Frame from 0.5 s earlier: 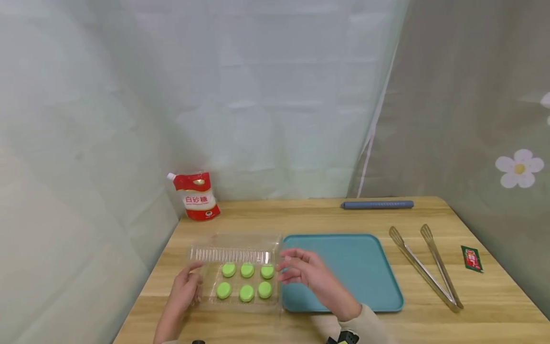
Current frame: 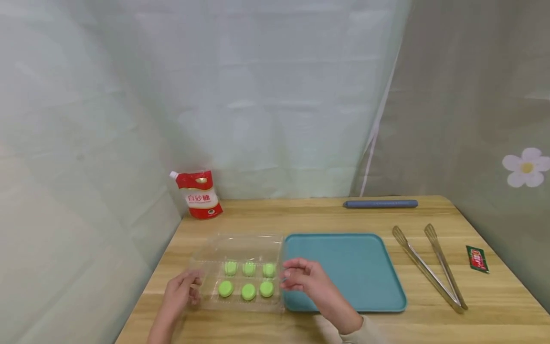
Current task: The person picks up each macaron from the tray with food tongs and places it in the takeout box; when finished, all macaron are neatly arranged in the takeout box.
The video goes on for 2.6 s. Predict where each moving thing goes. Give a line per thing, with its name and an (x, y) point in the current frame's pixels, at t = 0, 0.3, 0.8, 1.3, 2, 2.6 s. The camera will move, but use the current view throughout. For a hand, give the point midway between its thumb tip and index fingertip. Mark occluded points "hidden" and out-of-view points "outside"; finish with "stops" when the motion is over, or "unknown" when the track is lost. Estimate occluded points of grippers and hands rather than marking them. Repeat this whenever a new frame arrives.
left hand: (187, 277) (179, 276) (184, 288) stops
right hand: (273, 272) (273, 279) (273, 292) (273, 304) (273, 312) unknown

